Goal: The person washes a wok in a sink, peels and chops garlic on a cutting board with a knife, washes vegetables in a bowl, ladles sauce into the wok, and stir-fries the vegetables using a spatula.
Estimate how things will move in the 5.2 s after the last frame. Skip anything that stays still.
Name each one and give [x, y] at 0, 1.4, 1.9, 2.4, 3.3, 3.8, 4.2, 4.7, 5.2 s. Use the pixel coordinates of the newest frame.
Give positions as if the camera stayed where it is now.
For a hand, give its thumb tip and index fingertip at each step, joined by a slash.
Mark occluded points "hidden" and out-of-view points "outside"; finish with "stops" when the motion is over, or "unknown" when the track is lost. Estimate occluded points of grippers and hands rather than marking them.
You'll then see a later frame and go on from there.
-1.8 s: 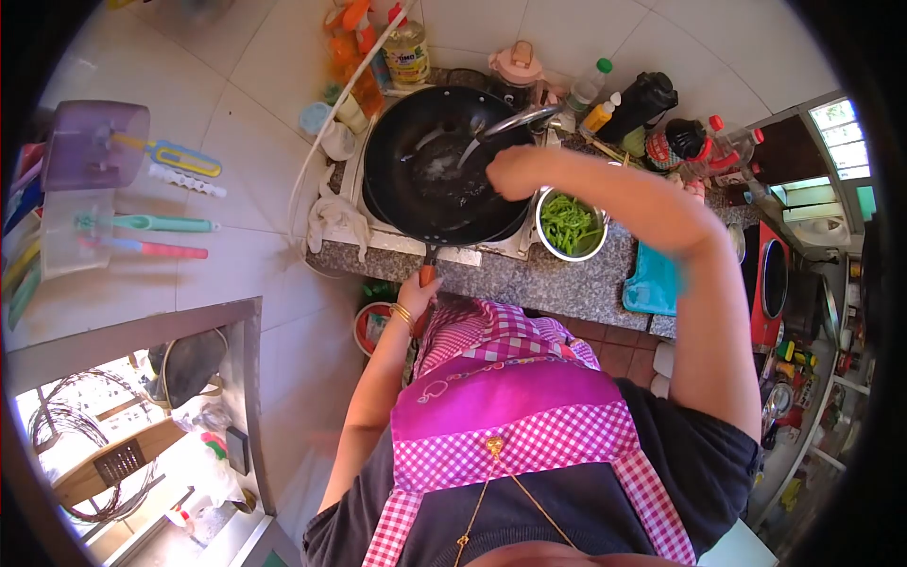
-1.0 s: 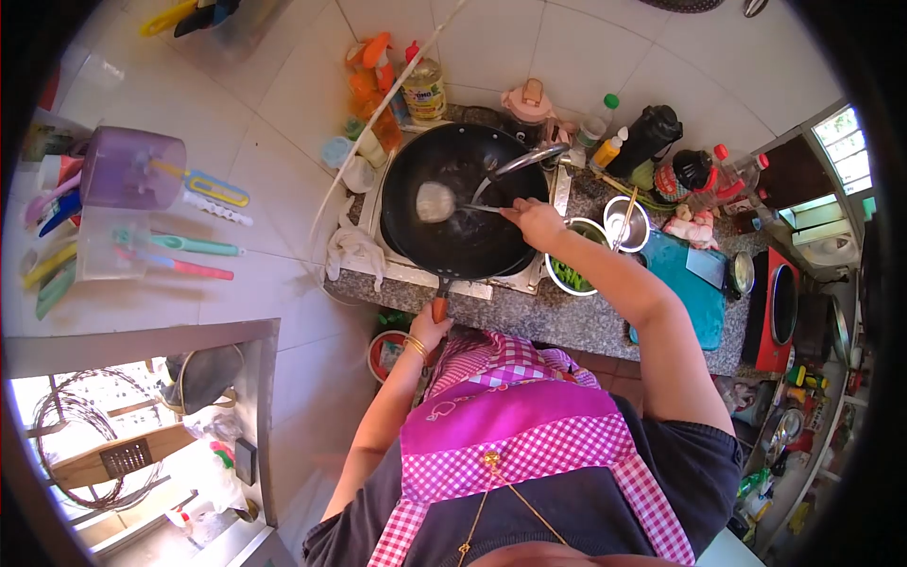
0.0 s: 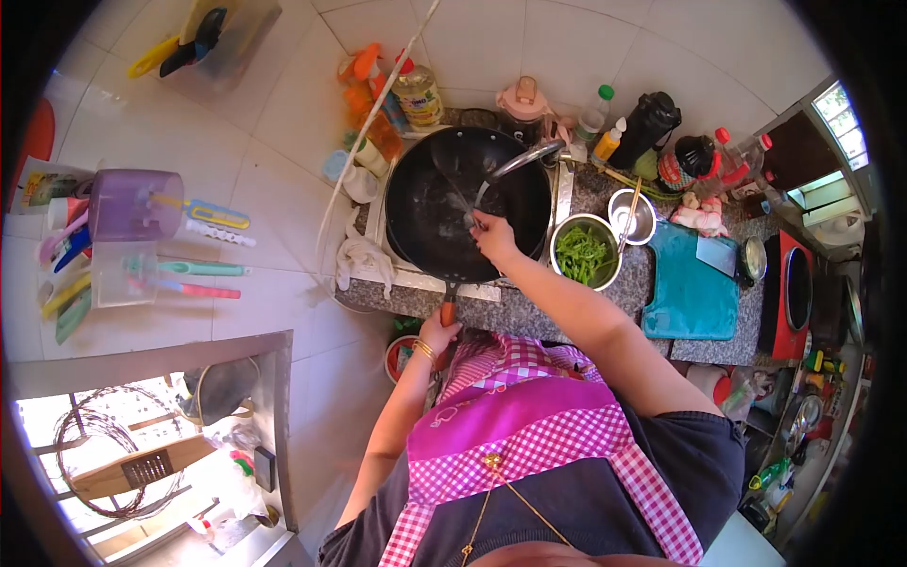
black wok with wooden handle: [468, 204] [469, 203] [461, 213] [438, 218] [459, 183] [458, 189] [458, 190] [463, 190] [470, 188]
metal spatula: [456, 191] [483, 226] [470, 227] [432, 238] [441, 274] [444, 279] stops
left hand: [460, 324]/[448, 309] [456, 322]/[464, 310] [442, 331]/[438, 322] [403, 333]/[393, 323] [392, 304]/[384, 288] [397, 310]/[389, 295] [395, 310]/[387, 298] [392, 309]/[383, 291] [401, 308]/[395, 293]
right hand: [473, 232]/[473, 216] [567, 120]/[567, 127] [514, 282]/[507, 253] [483, 304]/[477, 272] [479, 309]/[470, 282] [483, 315]/[472, 289] [479, 316]/[470, 291] [479, 322]/[472, 293] [481, 325]/[472, 298]

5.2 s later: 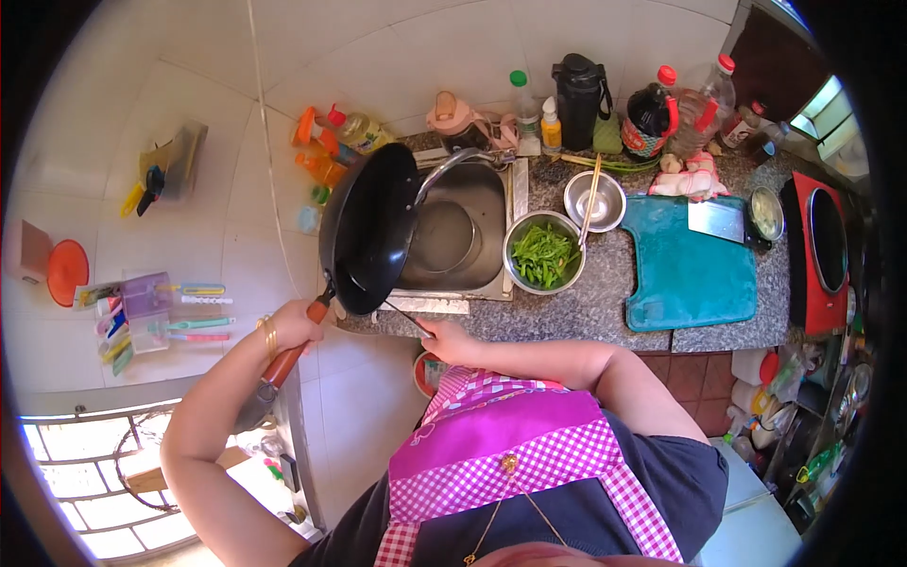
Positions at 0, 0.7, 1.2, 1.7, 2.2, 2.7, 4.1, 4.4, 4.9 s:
black wok with wooden handle: [370, 228] [523, 458] [751, 398] [854, 274] [845, 252] [842, 244] [837, 237] stops
metal spatula: [394, 306] [498, 388] [748, 398] [849, 294] [845, 275] [837, 277] stops
small steel bowl of yellow pieces: [765, 214] [765, 214] [765, 214] [765, 214] [765, 214] [765, 214] [762, 213] [760, 208] [755, 183]
left hand: [323, 337]/[320, 326] [391, 528]/[389, 512] [639, 519]/[642, 501] [839, 350]/[836, 342] [831, 328]/[829, 319] [830, 321]/[825, 317] [748, 205]/[741, 194] [741, 200]/[741, 191] [737, 178]/[732, 172]
right hand: [424, 341]/[418, 317] [580, 410]/[561, 396] [775, 464]/[775, 446] [857, 351]/[856, 345] [857, 324]/[855, 318] [841, 334]/[848, 311] [794, 387]/[805, 369] [789, 399]/[799, 382] [790, 393]/[799, 378]

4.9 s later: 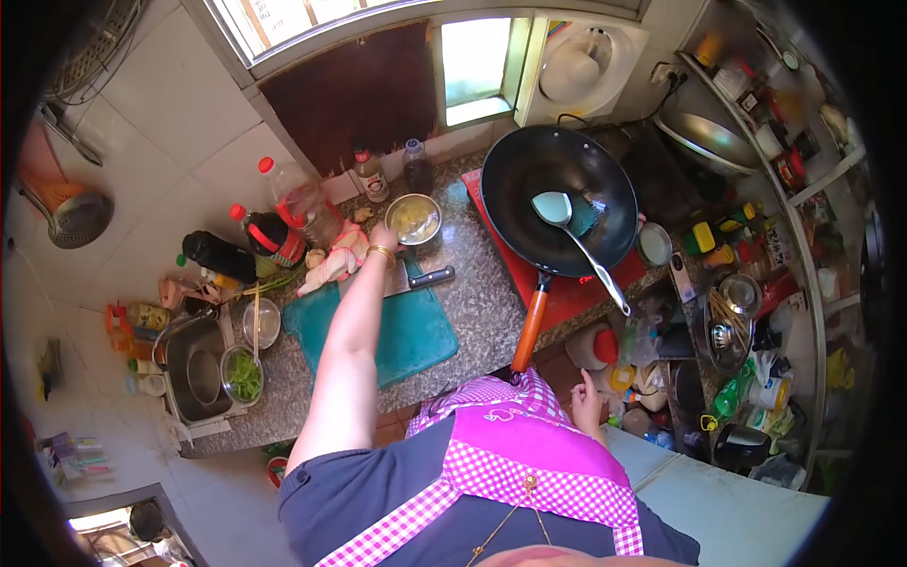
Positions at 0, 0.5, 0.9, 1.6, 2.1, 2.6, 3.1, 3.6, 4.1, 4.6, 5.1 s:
cleaver with black handle: [398, 279] [398, 279] [398, 279] [398, 279] [398, 279] [398, 279] [398, 279] [398, 279] [398, 279] [379, 286] [385, 350]
garlic bulb: [315, 258] [315, 258] [314, 257] [342, 309] [299, 350] [312, 355] [322, 354] [340, 343] [318, 249] [316, 257] [316, 257]
left hand: [396, 226]/[395, 221] [377, 231]/[376, 224] [320, 254]/[307, 263] [335, 308]/[336, 300] [289, 351]/[297, 334] [310, 357]/[319, 348] [322, 355]/[331, 351] [324, 335]/[337, 333] [316, 256]/[310, 242] [371, 353]/[378, 342] [317, 370]/[318, 362]
right hand: [576, 392]/[583, 371] [575, 392]/[580, 373] [574, 402]/[576, 385] [426, 370]/[421, 356] [308, 352]/[306, 335] [313, 363]/[315, 355] [324, 357]/[322, 348] [362, 344]/[361, 331] [397, 326]/[398, 315] [419, 298]/[409, 278] [402, 397]/[416, 386]

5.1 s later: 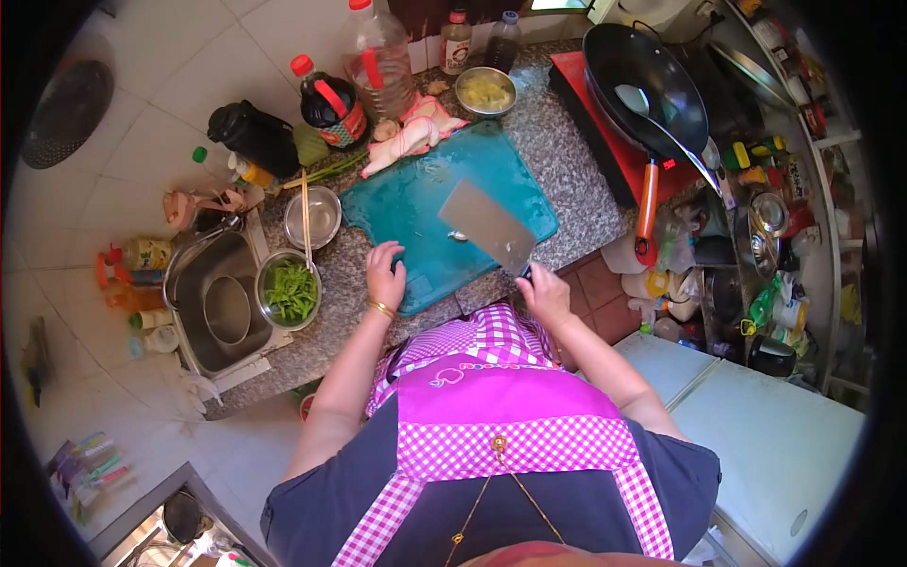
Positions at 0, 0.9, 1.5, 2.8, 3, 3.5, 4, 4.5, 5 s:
cleaver with black handle: [489, 227] [520, 246] [500, 242] [494, 193] stops
garlic clove: [458, 235] [458, 235] [458, 235] [470, 247] [467, 247] [468, 243] [484, 236] [458, 244] [458, 244]
left hand: [400, 263]/[401, 252] [409, 285]/[389, 257] [411, 275]/[398, 248] [461, 237]/[465, 233] [456, 238]/[462, 236] [458, 238]/[460, 230] [460, 244]/[459, 228] [440, 249]/[443, 235] [462, 256]/[456, 233]
right hand: [517, 280]/[529, 267] [520, 309]/[534, 297] [522, 293]/[531, 295] [477, 238]/[475, 237] [476, 238]/[472, 237] [472, 238]/[469, 236] [491, 234]/[487, 230] [476, 248]/[475, 239] [494, 246]/[489, 237]

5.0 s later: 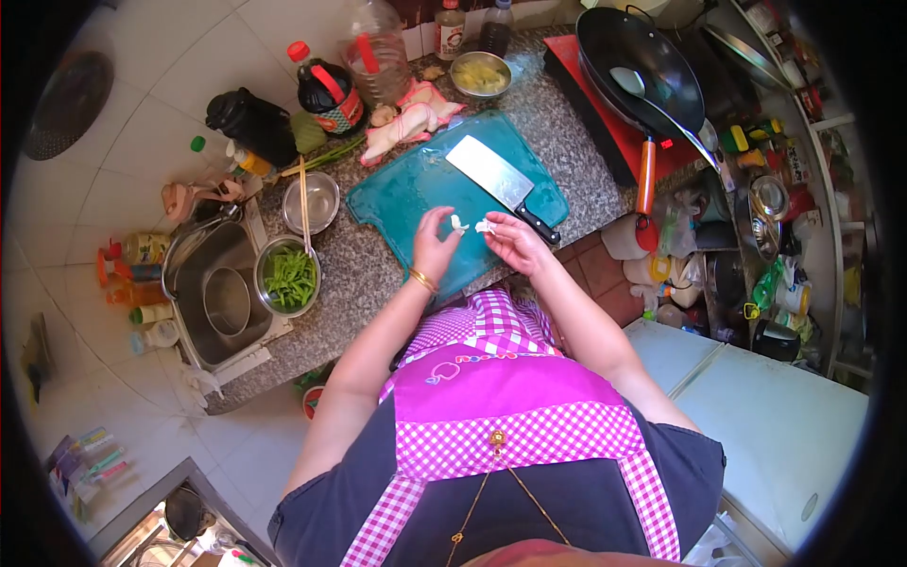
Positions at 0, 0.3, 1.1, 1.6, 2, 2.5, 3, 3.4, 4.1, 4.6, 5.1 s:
cleaver with black handle: [492, 174] [492, 174] [492, 174] [492, 174] [492, 174] [492, 174] [498, 174] [503, 193] [500, 195] [490, 190] [495, 186]
garlic clove: [456, 223] [456, 223] [456, 223] [456, 223] [456, 223] [456, 223] [459, 222] [468, 214] stops
papery garlic skin: [485, 227] [461, 233] hidden hidden hidden hidden hidden hidden hidden hidden hidden
left hand: [461, 235]/[454, 212] [468, 240]/[466, 227] [305, 440]/[303, 442] [289, 458]/[290, 457] [285, 454]/[286, 459] [337, 392]/[332, 384] [467, 232]/[459, 209] [471, 227]/[468, 209] [480, 212]/[475, 199] [439, 199]/[436, 200] [276, 441]/[275, 443]
right hand: [493, 224]/[488, 216] [473, 232]/[472, 213] [480, 233]/[471, 224] [427, 303]/[424, 292] [438, 319]/[436, 303] [532, 286]/[528, 275] [540, 214]/[532, 186] [533, 228]/[529, 209] [529, 229]/[520, 218] [526, 228]/[523, 226] [527, 217]/[529, 219]

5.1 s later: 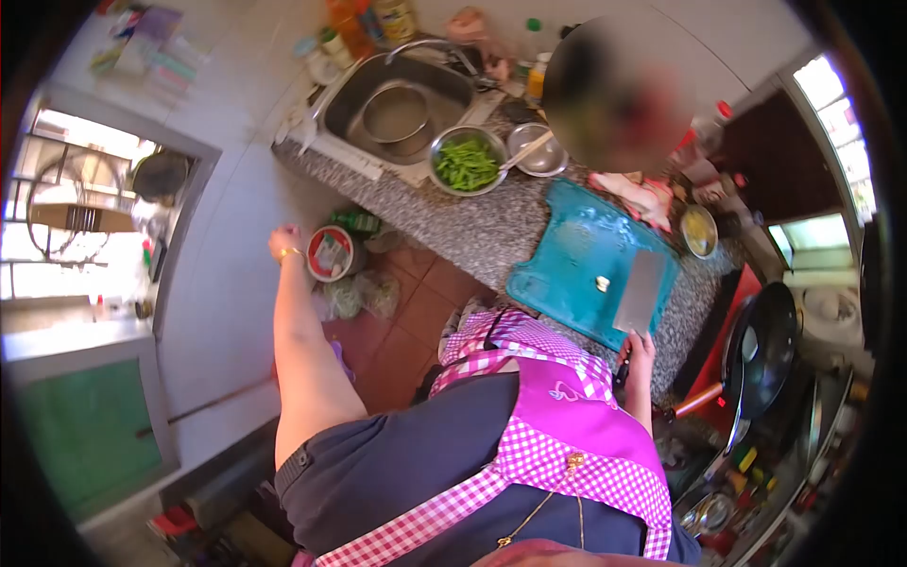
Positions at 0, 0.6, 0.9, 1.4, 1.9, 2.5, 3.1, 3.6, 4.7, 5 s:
metal spatula: [740, 394] [740, 394] [740, 394] [740, 394] [740, 394] [740, 394] [740, 394] [740, 394] [752, 377] [749, 416]
cleaver with black handle: [639, 293] [638, 300] [632, 298] [616, 299] [617, 285] [611, 273] [630, 270] [633, 294] stops
left hand: [296, 227]/[293, 226] [466, 271]/[472, 263] [598, 294]/[607, 285] [601, 291]/[605, 287] [602, 290]/[605, 286] [601, 290]/[605, 288] [607, 290]/[609, 286] [624, 246]/[629, 270] [597, 299]/[619, 293] [602, 336]/[619, 328]
right hand: [633, 331]/[631, 333] [624, 336]/[631, 329] [623, 335]/[632, 323] [616, 346]/[623, 326] [620, 331]/[625, 319] [613, 320]/[618, 310] [627, 319]/[632, 309] [630, 327]/[628, 317] [739, 423]/[748, 408] [751, 448]/[752, 438]

